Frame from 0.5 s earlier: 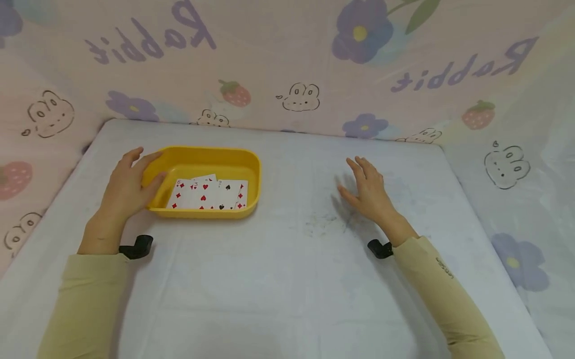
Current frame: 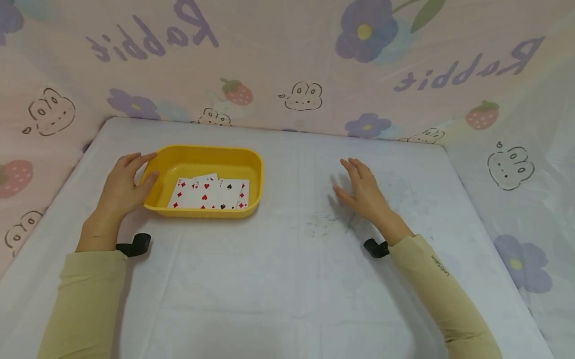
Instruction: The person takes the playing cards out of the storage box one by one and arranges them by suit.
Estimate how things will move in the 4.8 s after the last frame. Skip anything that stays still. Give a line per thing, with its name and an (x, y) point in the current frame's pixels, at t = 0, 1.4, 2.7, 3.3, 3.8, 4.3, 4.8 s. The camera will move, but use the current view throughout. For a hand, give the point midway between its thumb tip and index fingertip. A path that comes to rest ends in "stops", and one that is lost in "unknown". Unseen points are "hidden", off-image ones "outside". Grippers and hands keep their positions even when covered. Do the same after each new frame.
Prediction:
three of hearts card: (205, 196) (205, 196) (205, 196) (204, 195) (201, 188) (207, 164) (225, 150)
right hand: (342, 174) (251, 146) (205, 177) (206, 181) (207, 171) (213, 148) (232, 134)

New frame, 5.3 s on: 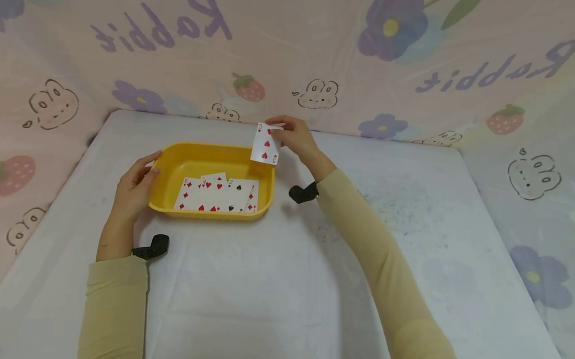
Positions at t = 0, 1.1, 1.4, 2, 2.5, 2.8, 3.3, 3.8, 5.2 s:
three of hearts card: (267, 145) (295, 159) stops
right hand: (271, 126) (299, 146) (299, 148) (298, 147) (297, 143) (292, 138) (267, 131) (235, 140) (215, 176)

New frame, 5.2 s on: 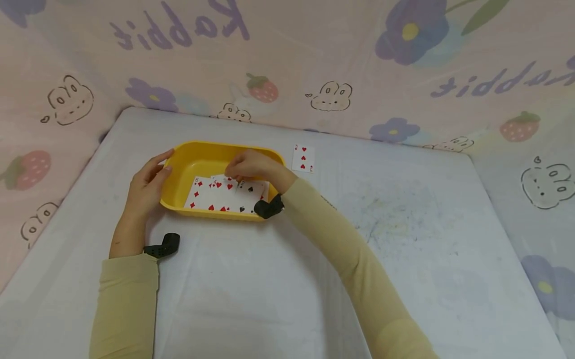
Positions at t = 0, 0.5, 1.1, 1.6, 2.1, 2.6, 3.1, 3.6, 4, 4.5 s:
four of hearts card: (221, 195) (222, 195) (217, 186) (232, 171) (256, 160) (293, 158) (309, 170) (306, 185) (304, 190) (305, 191)
right hand: (227, 176) (229, 180) (224, 168) (235, 150) (260, 139) (296, 137) (312, 152) (310, 169) (307, 174) (308, 176)

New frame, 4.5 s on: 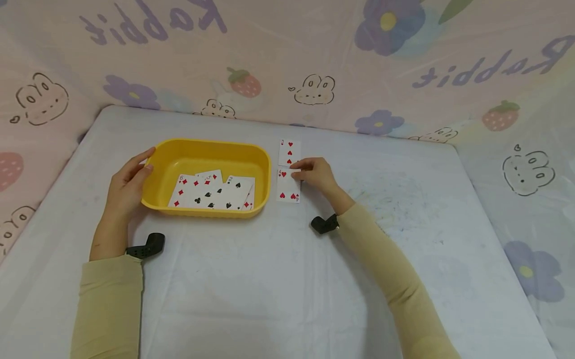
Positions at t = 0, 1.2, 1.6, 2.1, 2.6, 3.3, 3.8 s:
right hand: (294, 171) (277, 146) (255, 137) (233, 150) (225, 166) (225, 176) (226, 178)

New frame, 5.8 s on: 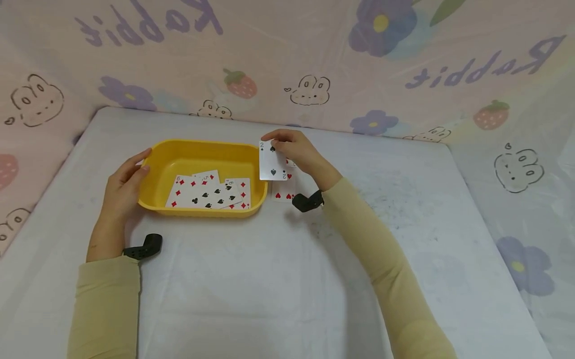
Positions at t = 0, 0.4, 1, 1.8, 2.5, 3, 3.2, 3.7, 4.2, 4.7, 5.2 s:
two of spades card: (273, 161) (288, 156) (306, 152) (314, 157) stops
right hand: (270, 141) (287, 136) (308, 134) (315, 140) (315, 141) (314, 135) (309, 132) (286, 123) (254, 126) (225, 137) (207, 154)

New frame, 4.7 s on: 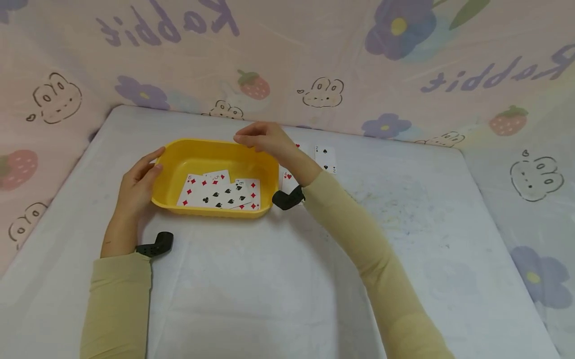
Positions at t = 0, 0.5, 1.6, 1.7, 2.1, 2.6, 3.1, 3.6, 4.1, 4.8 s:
six of spades card: (229, 196) (229, 196) (231, 200) (232, 200) (235, 200) (223, 184) (225, 170) (241, 165) (259, 161) (292, 162)
right hand: (238, 137) (220, 154) (228, 193) (228, 194) (231, 194) (225, 172) (228, 156) (245, 148) (267, 147) (301, 149)

